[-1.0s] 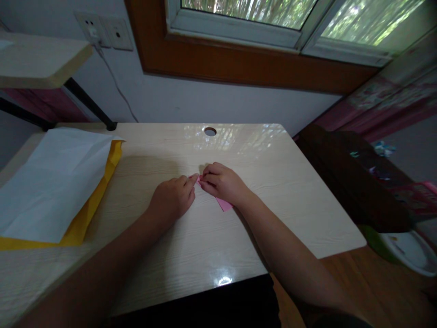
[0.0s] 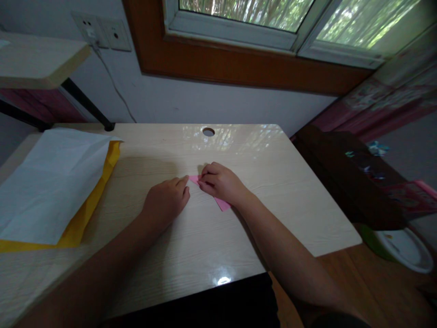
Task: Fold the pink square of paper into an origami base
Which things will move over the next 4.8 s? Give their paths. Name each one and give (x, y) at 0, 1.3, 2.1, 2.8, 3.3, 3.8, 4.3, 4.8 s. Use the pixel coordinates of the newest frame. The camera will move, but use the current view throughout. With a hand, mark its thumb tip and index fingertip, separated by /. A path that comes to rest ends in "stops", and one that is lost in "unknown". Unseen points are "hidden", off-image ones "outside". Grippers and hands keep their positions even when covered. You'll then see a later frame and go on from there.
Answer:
pink folded paper: (216, 197) (222, 177) (227, 172) stops
left hand: (187, 189)/(187, 178) (180, 190)/(189, 185) (178, 190)/(195, 189) (179, 190)/(195, 189) (186, 191)/(194, 190) stops

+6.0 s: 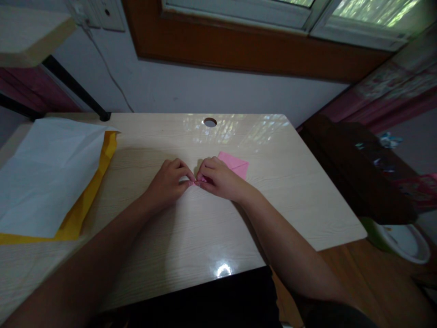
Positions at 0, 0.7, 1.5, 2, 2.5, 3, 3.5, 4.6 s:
left hand: (189, 181)/(194, 182) (187, 181)/(193, 183) (187, 182)/(195, 184) (190, 185)/(194, 184) (193, 182)/(194, 182) (184, 183)/(194, 183) (183, 184)/(196, 185) (181, 187)/(197, 188)

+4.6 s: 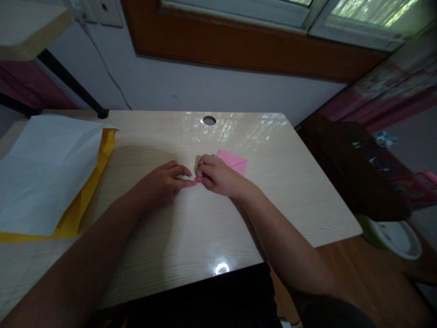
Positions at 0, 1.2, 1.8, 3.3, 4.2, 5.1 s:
pink folded paper: (227, 162) (227, 163) (227, 163) (209, 186) stops
left hand: (180, 185)/(196, 186) (178, 185)/(193, 187) (178, 184)/(193, 187) (185, 187)/(200, 183) (185, 184)/(196, 178) (179, 169)/(182, 158)
right hand: (200, 177)/(199, 180) (199, 177)/(199, 180) (200, 178)/(197, 178) (201, 172)/(199, 166) (201, 167)/(199, 164) (199, 169)/(197, 165)

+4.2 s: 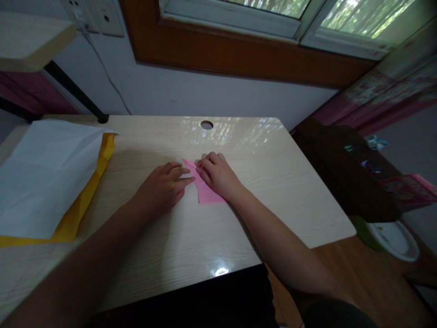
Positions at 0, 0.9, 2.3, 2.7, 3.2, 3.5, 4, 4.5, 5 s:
pink folded paper: (205, 187) (203, 188) (204, 189) (214, 195) (216, 199) stops
left hand: (183, 187)/(194, 181) (177, 172)/(180, 161) (175, 173)/(182, 164) (180, 179)/(190, 172) stops

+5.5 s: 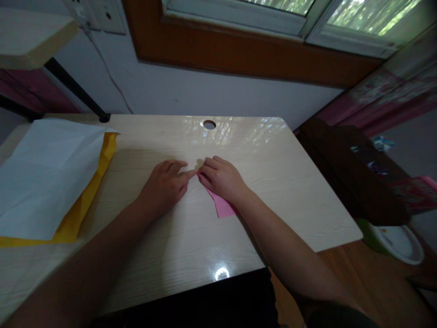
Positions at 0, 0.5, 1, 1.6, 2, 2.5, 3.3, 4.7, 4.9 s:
pink folded paper: (219, 200) (219, 201) (220, 201) (219, 199) (218, 199) (219, 199) (219, 199) (221, 202) (216, 189)
left hand: (185, 182)/(196, 172) (187, 181)/(196, 172) (186, 180)/(194, 172) (184, 179)/(192, 171) (183, 178)/(191, 170) (181, 182)/(193, 175) (182, 181)/(192, 174) (188, 183)/(188, 184) (188, 184)/(187, 186)
right hand: (200, 174)/(201, 175) (200, 174)/(201, 175) (200, 174)/(202, 176) (205, 179)/(199, 176) (202, 179)/(197, 174) (203, 179)/(198, 174) (202, 179)/(197, 173) (200, 195)/(200, 185) (207, 188)/(204, 185)

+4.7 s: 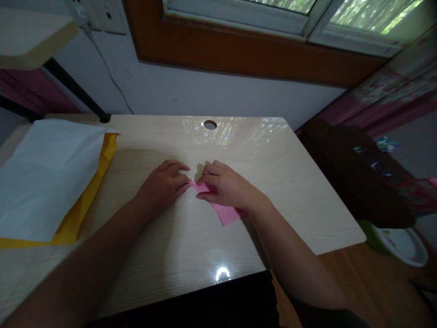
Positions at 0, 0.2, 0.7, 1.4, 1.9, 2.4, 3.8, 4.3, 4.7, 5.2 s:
pink folded paper: (222, 203) (217, 190) (229, 171) stops
left hand: (188, 184)/(189, 185) (188, 184)/(188, 187) (188, 188)/(196, 188) (187, 191)/(198, 190) (188, 191)/(197, 189) (183, 194)/(197, 195) stops
right hand: (201, 196)/(200, 186) (207, 189)/(205, 185) (204, 185)/(205, 187) stops

